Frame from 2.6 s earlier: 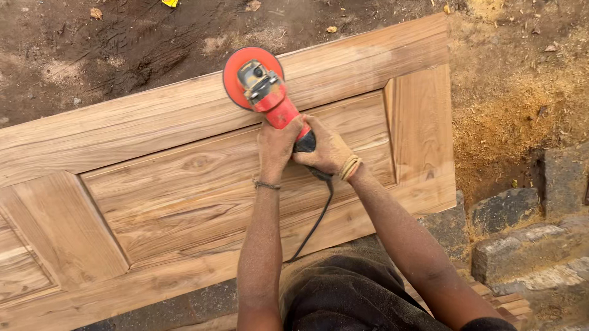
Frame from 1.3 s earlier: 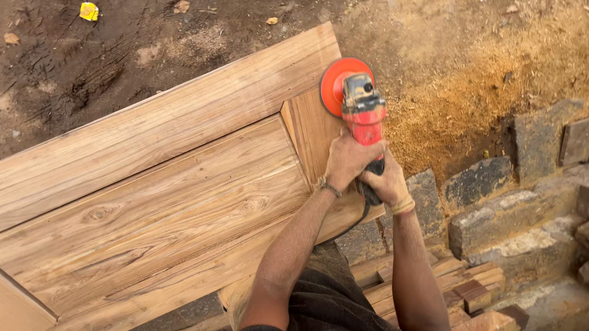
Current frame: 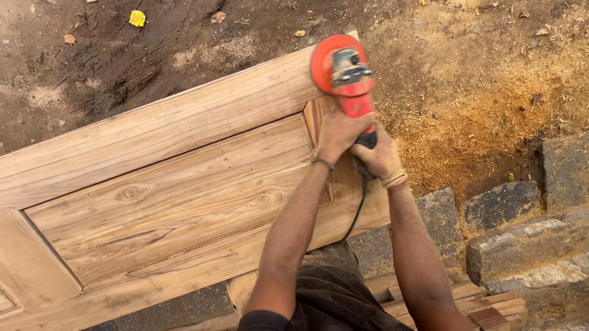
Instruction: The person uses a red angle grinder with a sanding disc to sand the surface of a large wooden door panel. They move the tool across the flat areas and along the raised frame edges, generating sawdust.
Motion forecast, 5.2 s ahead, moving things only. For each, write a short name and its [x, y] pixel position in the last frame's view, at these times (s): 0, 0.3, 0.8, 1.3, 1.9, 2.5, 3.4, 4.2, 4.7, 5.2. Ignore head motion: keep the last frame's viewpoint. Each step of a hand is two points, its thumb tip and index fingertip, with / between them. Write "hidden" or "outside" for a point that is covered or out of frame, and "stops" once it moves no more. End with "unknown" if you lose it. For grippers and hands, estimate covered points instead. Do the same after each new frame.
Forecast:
red angle grinder with sanding disc: [352, 91] [361, 103] [259, 134] [141, 177] [308, 118] [395, 100] [362, 100] [347, 92] [366, 98] [319, 139]
left hand: [376, 116]/[359, 108] [380, 129]/[357, 116] [282, 159]/[271, 150] [176, 181]/[175, 177] [334, 141]/[320, 133] [414, 127]/[386, 114] [380, 124]/[352, 115] [368, 121]/[348, 110] [384, 126]/[366, 114] [346, 165]/[322, 155]
right hand: [350, 146]/[362, 127] [351, 156]/[364, 135] [268, 190]/[279, 160] [182, 222]/[187, 180] [322, 177]/[338, 138] [384, 153]/[395, 133] [352, 156]/[363, 136] [341, 149]/[354, 130] [353, 153]/[365, 134] [325, 195]/[337, 167]

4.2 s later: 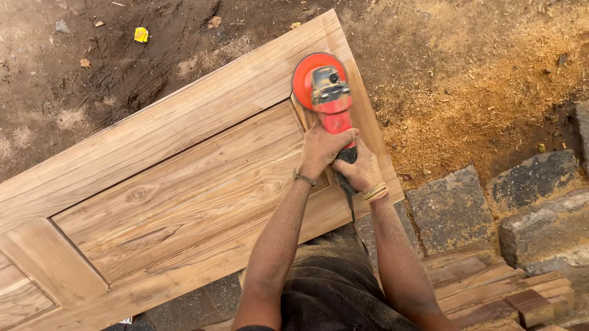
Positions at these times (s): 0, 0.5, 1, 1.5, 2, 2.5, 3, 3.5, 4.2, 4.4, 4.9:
red angle grinder with sanding disc: [332, 109] [351, 112] [313, 154] [193, 199] [94, 230] [208, 162] [339, 83] [335, 93] [332, 78] [288, 105] [291, 102]
left hand: [354, 133]/[337, 124] [370, 136]/[354, 126] [339, 176]/[318, 168] [215, 217]/[214, 210] [120, 228]/[120, 224] [233, 175]/[227, 170] [360, 102]/[345, 99] [356, 113]/[343, 101] [353, 100]/[336, 92] [311, 124]/[303, 121] [313, 121]/[303, 118]
right hand: [333, 161]/[345, 142] [345, 164]/[356, 144] [323, 206]/[333, 178] [216, 245]/[222, 210] [127, 263]/[132, 224] [237, 208]/[244, 169] [344, 136]/[356, 117] [334, 144]/[345, 124] [330, 132]/[340, 120] [299, 156]/[309, 135] [298, 154]/[312, 134]

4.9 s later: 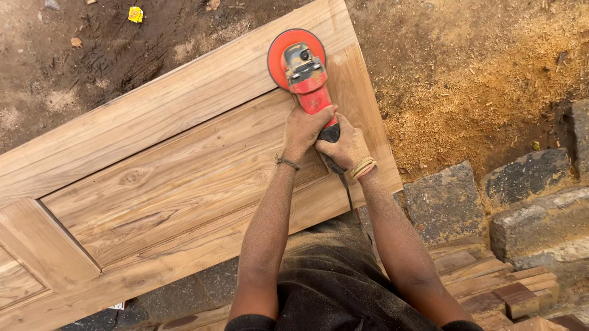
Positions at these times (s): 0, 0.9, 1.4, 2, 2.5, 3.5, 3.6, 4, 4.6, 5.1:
red angle grinder with sanding disc: [309, 87] [387, 190] [342, 136] [299, 80] [335, 109] [352, 118] [330, 87] [312, 51] [376, 144] [341, 97]
left hand: [333, 108]/[320, 106] [390, 217]/[369, 194] [347, 165]/[331, 148] [315, 111]/[301, 106] [348, 136]/[329, 120] [359, 146]/[343, 134] [342, 115]/[330, 107] [329, 77]/[314, 73] [383, 171]/[367, 154] [351, 126]/[337, 116]
right hand: [315, 143]/[329, 122] [355, 223]/[371, 210] [312, 180]/[332, 161] [287, 135]/[306, 106] [322, 154]/[337, 133] [335, 161]/[347, 143] [319, 139]/[331, 119] [304, 104]/[325, 80] [354, 181]/[368, 169] [328, 147]/[341, 127]

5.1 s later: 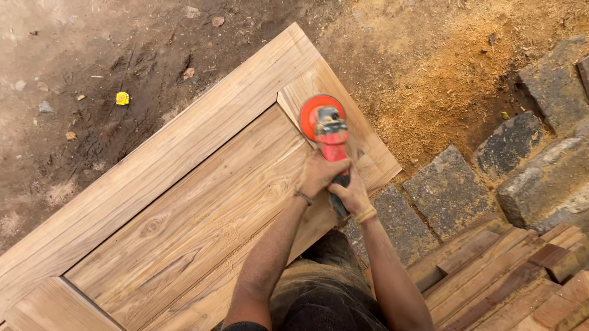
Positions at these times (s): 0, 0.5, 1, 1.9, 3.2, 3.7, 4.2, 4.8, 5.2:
red angle grinder with sanding disc: [330, 138] [307, 107] [361, 141] [302, 93] [322, 126] [368, 168] [304, 90] [325, 94] [351, 101]
left hand: [346, 163]/[334, 154] [327, 128]/[313, 122] [378, 163]/[359, 151] [323, 113]/[308, 108] [339, 148]/[322, 139] [379, 195]/[361, 179] [325, 112]/[311, 108] [343, 117]/[328, 110] [369, 125]/[346, 117]
right hand: [331, 187]/[339, 164] [308, 156]/[328, 124] [356, 185]/[367, 163] [308, 145]/[325, 114] [317, 175]/[338, 146] [354, 210]/[366, 193] [311, 143]/[325, 111] [322, 140]/[334, 117] [344, 149]/[364, 122]

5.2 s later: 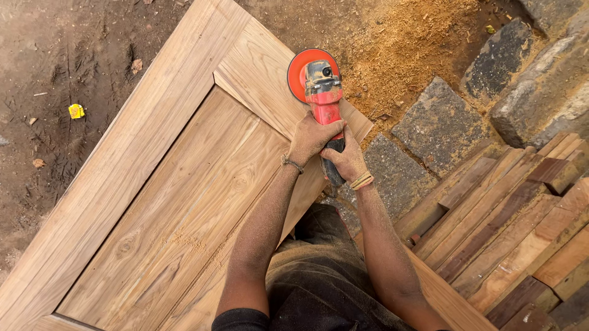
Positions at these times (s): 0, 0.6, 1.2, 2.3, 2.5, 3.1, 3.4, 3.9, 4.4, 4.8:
red angle grinder with sanding disc: [323, 98] [363, 146] [293, 85] [371, 96] [397, 120] [302, 78] [280, 67] [407, 137] [243, 81] [353, 135]
left hand: [343, 124]/[321, 115] [381, 170]/[357, 154] [317, 107]/[301, 104] [392, 121]/[369, 110] [412, 147]/[393, 137] [323, 102]/[310, 96] [305, 88]/[291, 87] [417, 167]/[398, 149] [270, 100]/[261, 97] [372, 161]/[349, 139]
right hand: [321, 151]/[340, 119] [351, 191]/[362, 169] [300, 140]/[315, 103] [368, 147]/[378, 122] [388, 169]/[395, 149] [308, 134]/[321, 103] [293, 125]/[308, 87] [390, 180]/[400, 162] [266, 139]/[276, 104] [350, 185]/[360, 163]

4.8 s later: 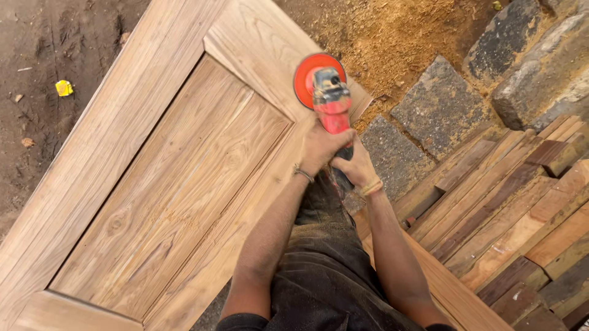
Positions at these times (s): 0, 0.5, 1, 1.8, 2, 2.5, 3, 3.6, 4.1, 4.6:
red angle grinder with sanding disc: [330, 106] [412, 137] [363, 185] [281, 266] [260, 276] [225, 280] [226, 271] [172, 261] [142, 242] [188, 257]
left hand: [351, 131]/[327, 111] [436, 163]/[410, 153] [398, 203]/[375, 198] [321, 286]/[295, 270] [299, 296]/[270, 276] [250, 308]/[234, 281] [243, 305]/[230, 280] [188, 286]/[182, 265] [158, 265]/[154, 245] [207, 280]/[200, 259]
right hand: [331, 158]/[340, 135] [408, 189]/[416, 167] [394, 228]/[388, 196] [325, 300]/[308, 261] [301, 309]/[285, 270] [247, 325]/[249, 294] [242, 318]/[245, 276] [181, 307]/[185, 280] [158, 286]/[166, 257] [199, 303]/[206, 268]

